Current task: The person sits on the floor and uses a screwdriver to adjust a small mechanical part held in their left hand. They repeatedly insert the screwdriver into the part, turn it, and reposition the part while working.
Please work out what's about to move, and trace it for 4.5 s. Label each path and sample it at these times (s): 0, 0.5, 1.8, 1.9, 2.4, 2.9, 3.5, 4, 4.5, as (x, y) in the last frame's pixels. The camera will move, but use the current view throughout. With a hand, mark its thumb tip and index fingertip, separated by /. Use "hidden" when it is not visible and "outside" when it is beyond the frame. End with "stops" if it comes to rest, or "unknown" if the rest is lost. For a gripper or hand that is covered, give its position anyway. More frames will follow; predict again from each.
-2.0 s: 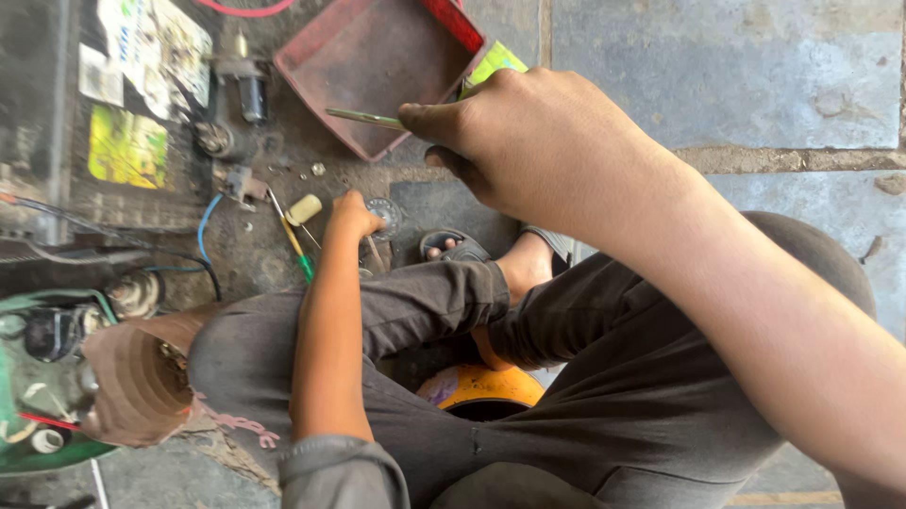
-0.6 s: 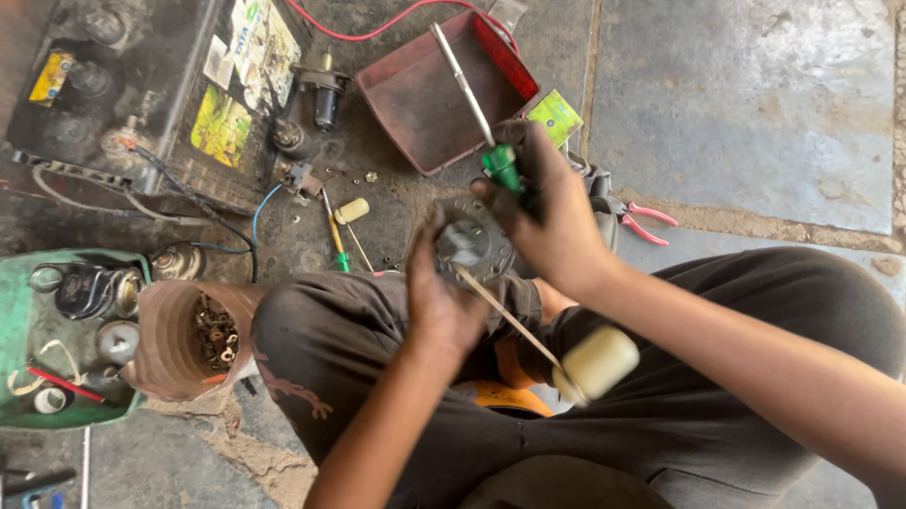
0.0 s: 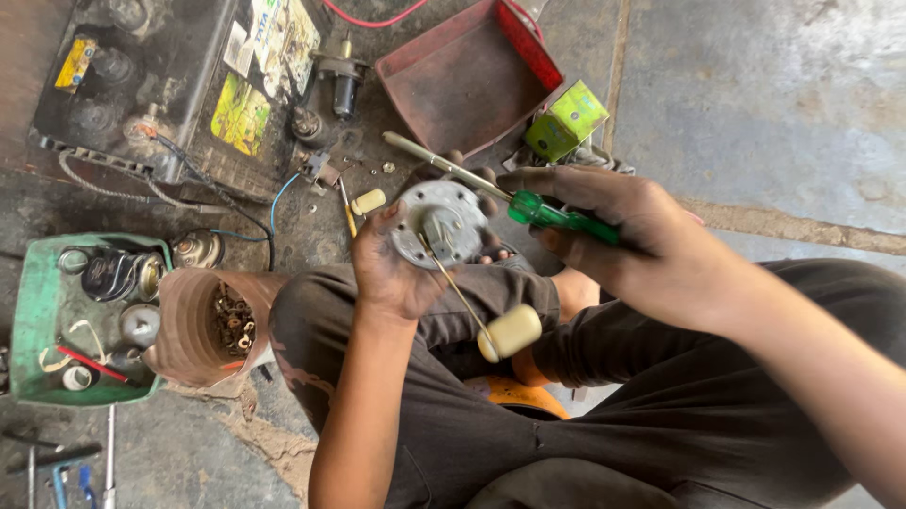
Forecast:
green-handled screwdriver: (521, 205) (529, 247) (507, 245) (507, 245) (503, 245) (498, 245) (503, 246) (502, 244) (474, 277)
round metal fuel sender with float arm: (439, 225) (382, 216) (369, 210) (370, 210) (363, 207) (360, 210) (367, 208) (369, 207) (376, 213)
left hand: (383, 207)/(448, 161) (328, 198)/(379, 178) (312, 191)/(372, 168) (310, 189)/(372, 168) (302, 185)/(361, 165) (298, 187)/(356, 165) (306, 184)/(366, 164) (307, 181)/(369, 162) (385, 198)/(389, 166)
right hand: (551, 234)/(512, 174) (586, 287)/(514, 228) (543, 275)/(497, 228) (546, 276)/(496, 228) (529, 275)/(486, 228) (527, 274)/(482, 229) (536, 276)/(491, 230) (536, 280)/(492, 231) (484, 294)/(461, 248)

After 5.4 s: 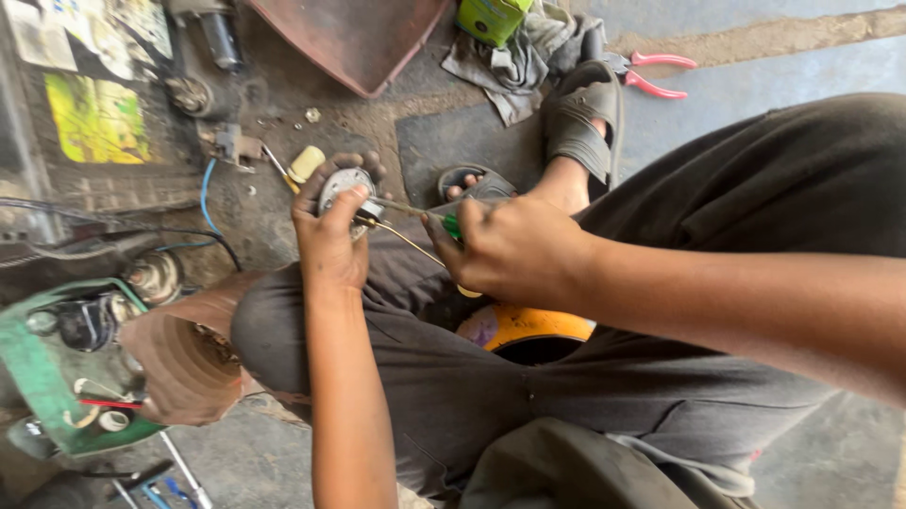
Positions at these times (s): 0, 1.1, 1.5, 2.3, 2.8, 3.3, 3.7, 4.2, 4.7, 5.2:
green-handled screwdriver: (447, 223) (431, 225) (420, 226) (416, 238) (418, 240) (421, 239) (431, 231) (392, 219) (429, 230) (459, 238)
round metal fuel sender with float arm: (348, 202) (336, 208) (322, 208) (299, 207) (305, 210) (300, 212) (328, 209) (318, 209) (298, 216) (293, 241)
left hand: (362, 188)/(352, 161) (348, 197)/(333, 174) (330, 199)/(324, 176) (303, 212)/(284, 176) (313, 214)/(298, 179) (307, 214)/(294, 180) (336, 213)/(333, 177) (328, 216)/(324, 176) (294, 232)/(283, 185) (295, 267)/(277, 221)
right hand: (465, 289)/(437, 222) (457, 259)/(425, 225) (422, 248)/(401, 224) (446, 289)/(401, 232) (423, 256)/(393, 233) (421, 260)/(379, 219) (458, 267)/(411, 218) (438, 261)/(391, 218) (474, 271)/(412, 212) (496, 279)/(467, 215)

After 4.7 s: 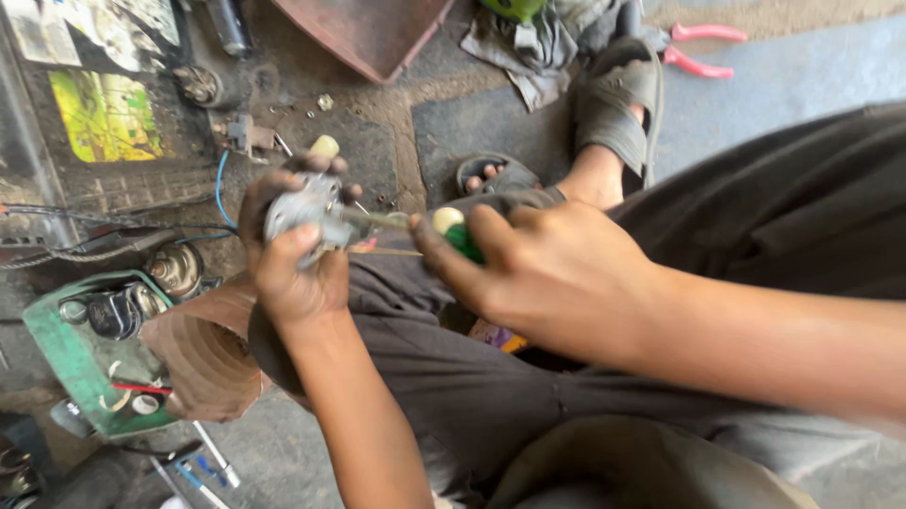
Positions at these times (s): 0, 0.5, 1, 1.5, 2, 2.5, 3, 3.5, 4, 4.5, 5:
green-handled screwdriver: (446, 235) (478, 253) (431, 225) (366, 195) (397, 191) (394, 208) (406, 222) (423, 189) (437, 195) (438, 213) (434, 230)
round metal fuel sender with float arm: (310, 216) (304, 249) (343, 223) (323, 200) (344, 186) (351, 182) (359, 178) (369, 172) (389, 172) (380, 176) (378, 179)
left hand: (306, 234)/(294, 185) (307, 276)/(287, 228) (315, 241)/(288, 173) (286, 213)/(264, 143) (305, 187)/(300, 130) (313, 178)/(311, 123) (322, 172)/(321, 118) (337, 167)/(341, 115) (353, 168)/(362, 115) (344, 174)/(352, 121) (343, 174)/(354, 114)
right hand: (493, 277)/(428, 217) (517, 298)/(487, 230) (435, 169)/(494, 58) (438, 216)/(411, 142) (425, 183)/(451, 103) (416, 228)/(415, 157) (445, 238)/(447, 158) (433, 204)/(439, 127) (439, 238)/(398, 136) (457, 260)/(370, 102) (439, 292)/(455, 195)

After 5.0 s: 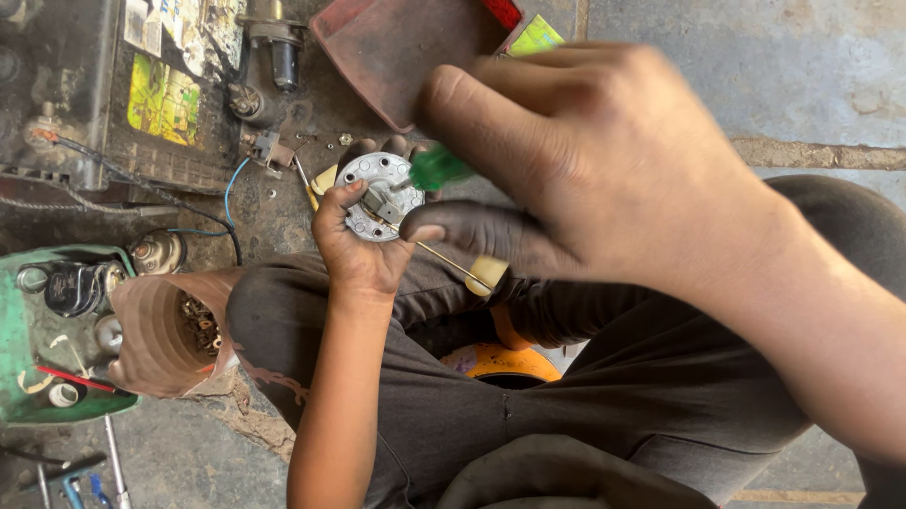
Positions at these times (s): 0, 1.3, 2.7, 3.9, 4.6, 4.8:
green-handled screwdriver: (433, 170) (558, 205) outside (492, 67) (396, 111) (413, 112)
round metal fuel sender with float arm: (379, 197) (320, 277) (464, 10) (421, 99) (352, 125) (364, 122)
red plastic tray: (411, 45) (411, 45) (411, 45) (374, 167) (380, 148) (380, 148)
left hand: (352, 184)/(372, 142) (256, 243)/(288, 185) outside (443, 207)/(415, 198) (315, 116)/(344, 97) (335, 115)/(363, 104)
right hand: (425, 228)/(455, 140) (370, 289)/(305, 256) (474, 20)/outside (430, 70)/(416, 50) (366, 119)/(335, 100) (343, 124)/(338, 95)

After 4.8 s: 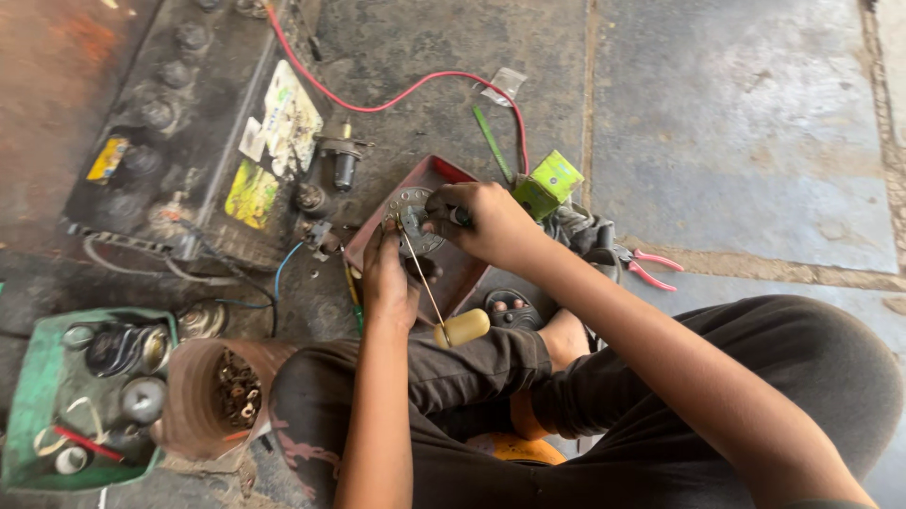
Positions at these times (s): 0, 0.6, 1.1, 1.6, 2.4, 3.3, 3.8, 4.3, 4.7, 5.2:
green-handled screwdriver: (460, 216) (457, 223) (467, 227) (489, 267) (498, 272) (493, 273) (492, 292) hidden hidden hidden
round metal fuel sender with float arm: (415, 221) (421, 230) (415, 228) (426, 221) (444, 218) (454, 224) (453, 225) (440, 231) (454, 226) (443, 226)
left hand: (388, 214)/(410, 206) (401, 213)/(420, 213) (386, 222)/(396, 205) (403, 221)/(395, 197) (437, 225)/(435, 209) (441, 227)/(437, 216) (445, 226)/(437, 219) (424, 218)/(415, 219) (445, 226)/(436, 208) (432, 215)/(434, 220)
right hand: (404, 221)/(403, 200) (423, 233)/(414, 201) (422, 219)/(413, 197) (410, 187)/(429, 202) (406, 170)/(400, 166) (430, 169)/(414, 177) (429, 177)/(416, 179) (418, 203)/(413, 177) (436, 175)/(421, 181) (433, 187)/(426, 172)

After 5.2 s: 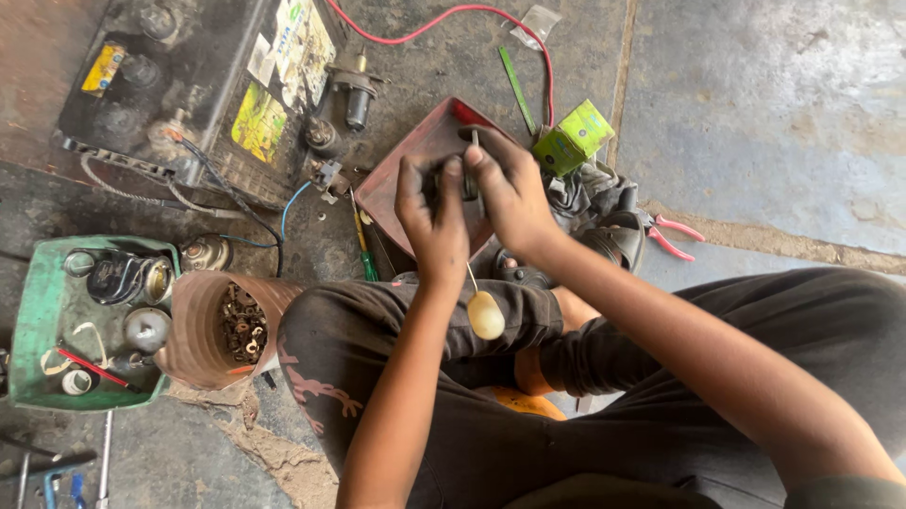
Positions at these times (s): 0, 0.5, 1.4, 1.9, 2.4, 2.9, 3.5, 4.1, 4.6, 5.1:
green-handled screwdriver: hidden (517, 232) (516, 233) (516, 234) (523, 263) (535, 254) (540, 244) (537, 247) (531, 251) (524, 255)
round metal fuel sender with float arm: (464, 170) (484, 173) (472, 178) (493, 173) (513, 200) (534, 183) (539, 174) (536, 177) (533, 178) (526, 185)
left hand: (452, 158)/(453, 164) (473, 169)/(469, 157) (465, 162)/(460, 158) (487, 172)/(481, 159) (505, 192)/(505, 175) (517, 177)/(509, 153) (525, 167)/(516, 153) (531, 167)/(520, 154) (522, 179)/(516, 162) (519, 169)/(508, 157)
right hand: (459, 123)/(451, 107) (480, 95)/(458, 146) (466, 111)/(450, 127) (500, 123)/(490, 143) (538, 149)/(514, 182) (560, 146)/(528, 151) (573, 135)/(535, 147) (571, 132)/(535, 150) (561, 133)/(524, 151) (557, 139)/(522, 157)

